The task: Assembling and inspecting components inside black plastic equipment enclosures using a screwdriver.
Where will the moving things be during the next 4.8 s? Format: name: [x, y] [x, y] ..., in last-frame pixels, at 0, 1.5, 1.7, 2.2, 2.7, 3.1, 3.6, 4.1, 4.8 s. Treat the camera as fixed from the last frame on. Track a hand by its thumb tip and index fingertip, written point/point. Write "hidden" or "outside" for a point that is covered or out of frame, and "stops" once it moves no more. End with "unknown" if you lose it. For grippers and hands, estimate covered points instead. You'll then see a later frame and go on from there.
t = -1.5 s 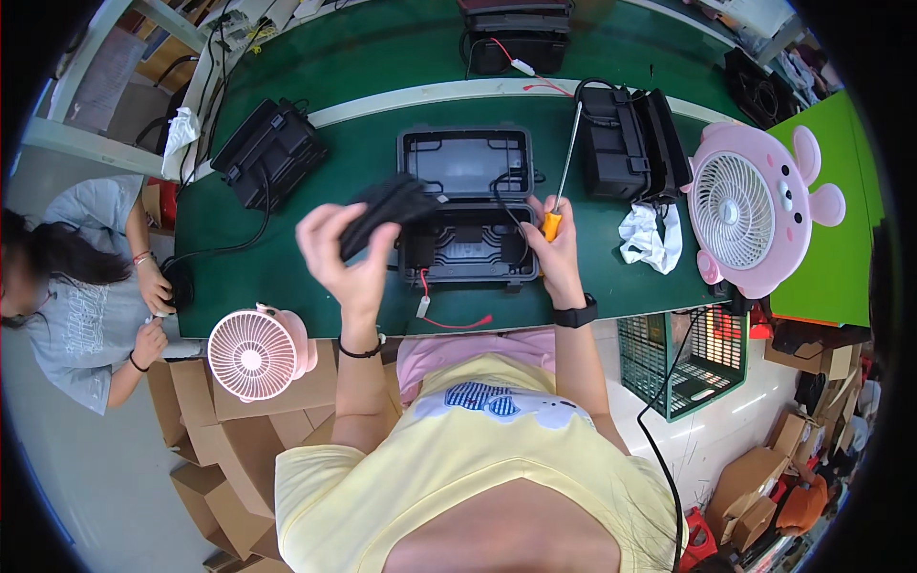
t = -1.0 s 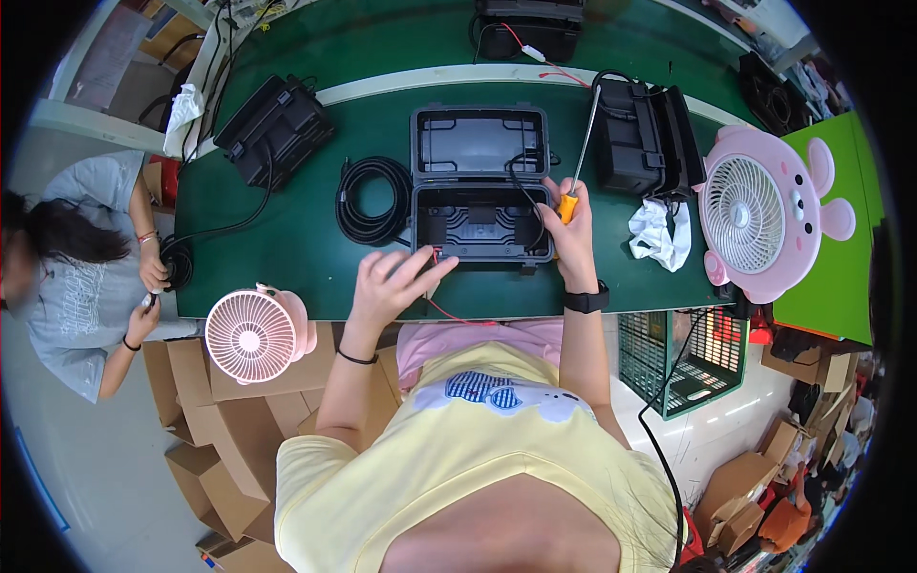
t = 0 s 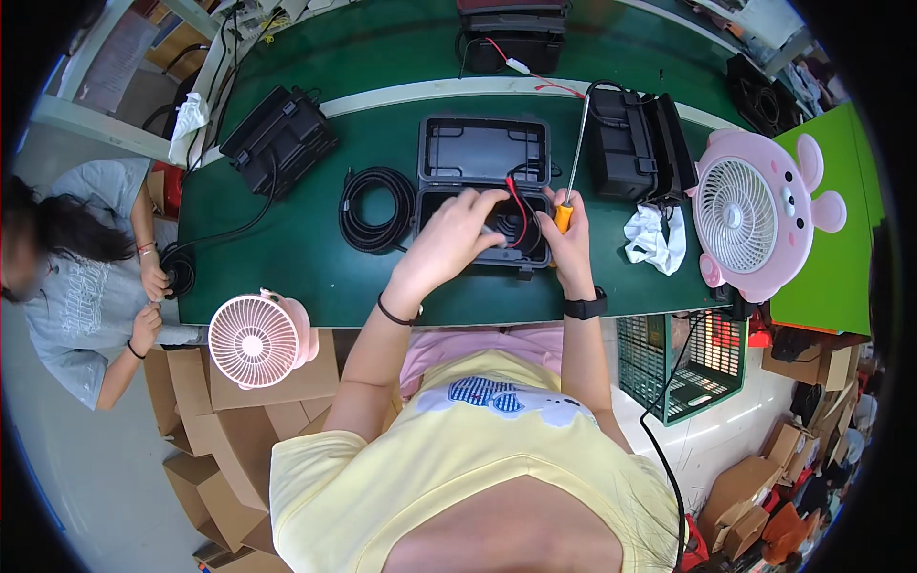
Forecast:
yellow-handled screwdriver: [565, 211] [594, 184] [592, 188] [593, 191] [594, 192] [589, 185] [588, 184] [587, 196] [591, 213]
black plastic enclosure with hinged lid: [484, 203] [486, 196] [484, 195] [479, 194] [481, 195] [479, 190] [481, 185] [474, 196] [473, 208]
red wire with white connector: [499, 201] hidden [493, 230] [488, 224] [488, 224] [479, 213] hidden hidden hidden
left hand: [497, 238]/[501, 194] [506, 263]/[519, 232] [503, 268]/[504, 253] [462, 255]/[459, 225] [465, 246]/[462, 215] [481, 240]/[466, 198] [522, 249]/[528, 199] [522, 263]/[501, 242] [456, 268]/[442, 258]
right hand: [535, 214]/[555, 203] [556, 177]/[585, 176] [554, 180]/[582, 180] [556, 186]/[583, 188] [559, 189]/[579, 189] [558, 180]/[577, 184] [556, 183]/[575, 183] [555, 196]/[574, 196] [553, 215]/[574, 214]

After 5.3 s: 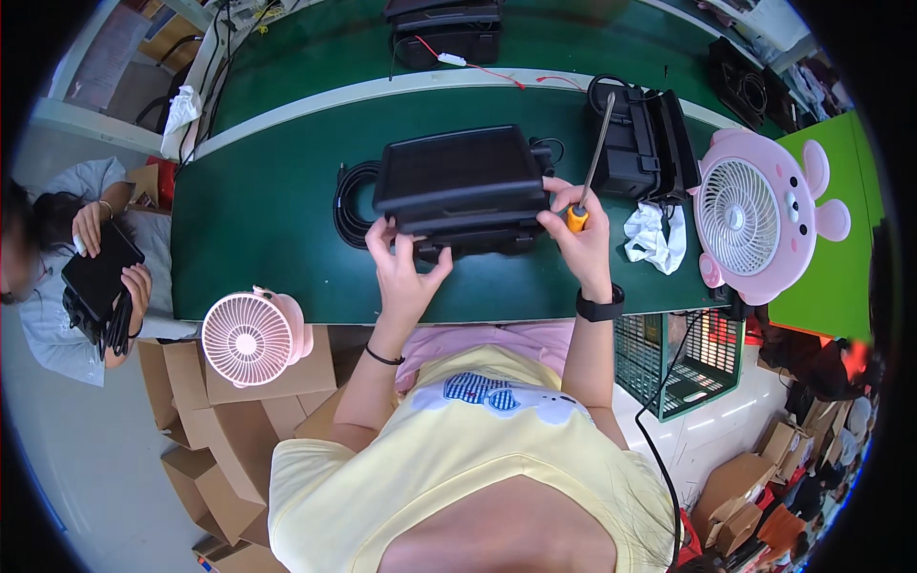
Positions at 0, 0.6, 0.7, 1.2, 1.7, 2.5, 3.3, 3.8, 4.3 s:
yellow-handled screwdriver: [579, 211] [551, 108] [554, 121] [544, 146] [571, 163] [563, 174] [535, 242] [529, 230] [522, 241]
black plastic enclosure with hinged lid: [464, 196] [460, 180] [458, 186] [452, 166] [453, 159] [465, 155] [459, 128] stops
left hand: [442, 248]/[418, 227] [431, 258]/[427, 248] [431, 258]/[413, 245] [426, 208]/[409, 191] [411, 170]/[408, 158] [424, 161]/[390, 130] [424, 154]/[392, 138] [429, 162]/[396, 143] [429, 164]/[396, 143]
right hand: [533, 214]/[554, 207] [510, 109]/[517, 105] [508, 127]/[518, 119] [505, 147]/[519, 140] [529, 150]/[546, 153] [517, 164]/[542, 173] [535, 243]/[535, 217] [523, 235]/[523, 204] [524, 224]/[506, 202]

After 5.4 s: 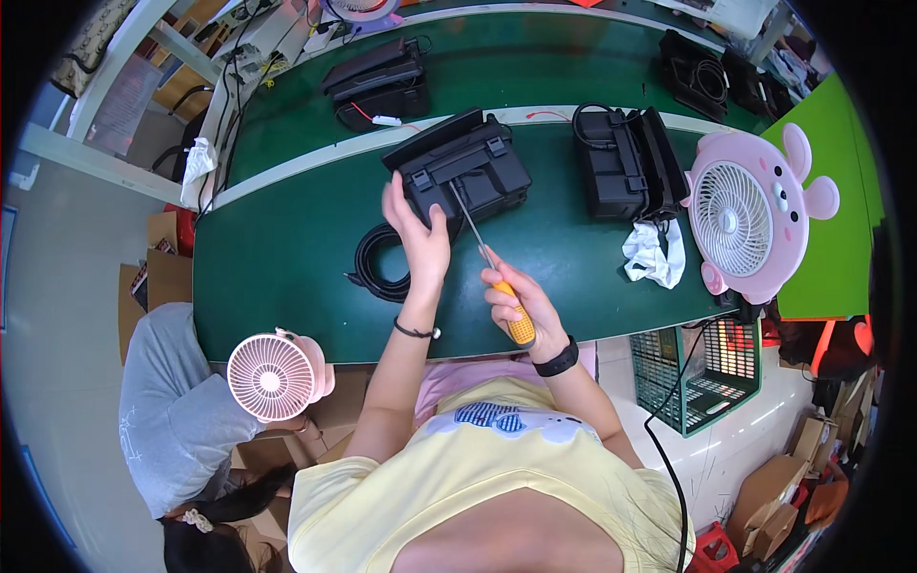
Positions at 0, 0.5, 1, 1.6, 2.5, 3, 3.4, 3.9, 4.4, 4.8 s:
yellow-handled screwdriver: [500, 282] [578, 243] [560, 216] [539, 241] [540, 241] [539, 243] [564, 249] [567, 263] stops
black plastic enclosure with hinged lid: [460, 173] [478, 188] [468, 237] [372, 209] [253, 246] stops
black plastic enclosure with hinged lid: [377, 86] [377, 86] [377, 86] [377, 86] [354, 86] [402, 117] [489, 229] [491, 226] [482, 217] [481, 217]
coiled black cable: [388, 262] [388, 262] [388, 262] [314, 278] [164, 284] stops
coiled black cable: [357, 113] [357, 113] [357, 113] [357, 113] [396, 120] [406, 122] [490, 251] [503, 237] [370, 242] [377, 257]
red wire with white connector: [387, 120] [387, 120] [387, 120] [387, 120] [387, 120] [407, 171] [497, 308] [487, 305] stops
left hand: [436, 202]/[397, 171] [479, 191]/[478, 150] [488, 280]/[469, 218] [426, 245]/[426, 212] [364, 123]/[356, 100] [409, 153]/[399, 127] [504, 280]/[500, 241] [501, 245]/[496, 200] [403, 268]/[398, 246] [479, 304]/[497, 294]
right hand: [502, 266]/[481, 248] [554, 222]/[562, 215] [524, 207]/[542, 203] [513, 235]/[526, 238] [519, 232]/[524, 232] [518, 233]/[523, 233] [542, 238]/[553, 239] [547, 250]/[557, 250] stops

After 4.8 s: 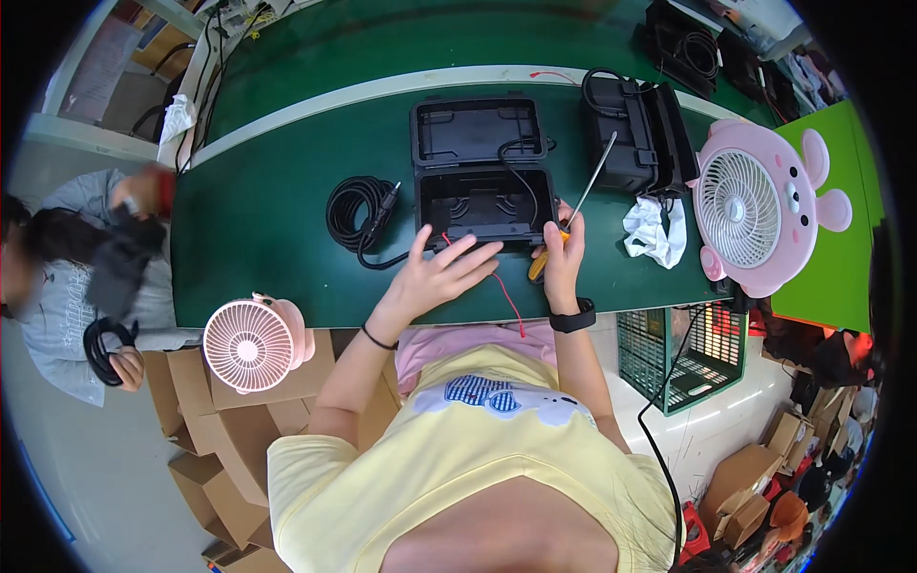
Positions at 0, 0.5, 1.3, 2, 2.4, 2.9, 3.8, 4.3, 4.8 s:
yellow-handled screwdriver: [562, 233] [561, 234] [570, 124] [588, 190] [569, 152] [555, 146] [565, 176] [555, 207] [546, 199]
black plastic enclosure with hinged lid: [483, 178] [484, 178] [483, 186] [476, 182] [473, 173] [466, 160] [467, 179] stops
red wire with white connector: [480, 266] [438, 205] [490, 219] hidden hidden hidden hidden hidden hidden
left hand: [469, 268]/[489, 258] [434, 212]/[441, 192] [513, 247]/[536, 216] [505, 237]/[497, 187] [451, 215]/[434, 180] [445, 194]/[405, 174] [435, 193]/[422, 158] [442, 208]/[428, 181] [441, 203]/[425, 176]
right hand: [544, 221]/[553, 217] [546, 220]/[552, 215] [546, 122]/[561, 114] [541, 182]/[576, 181] [529, 143]/[554, 147] [524, 132]/[541, 139] [536, 163]/[551, 169] [527, 211]/[549, 206] [517, 212]/[543, 200]

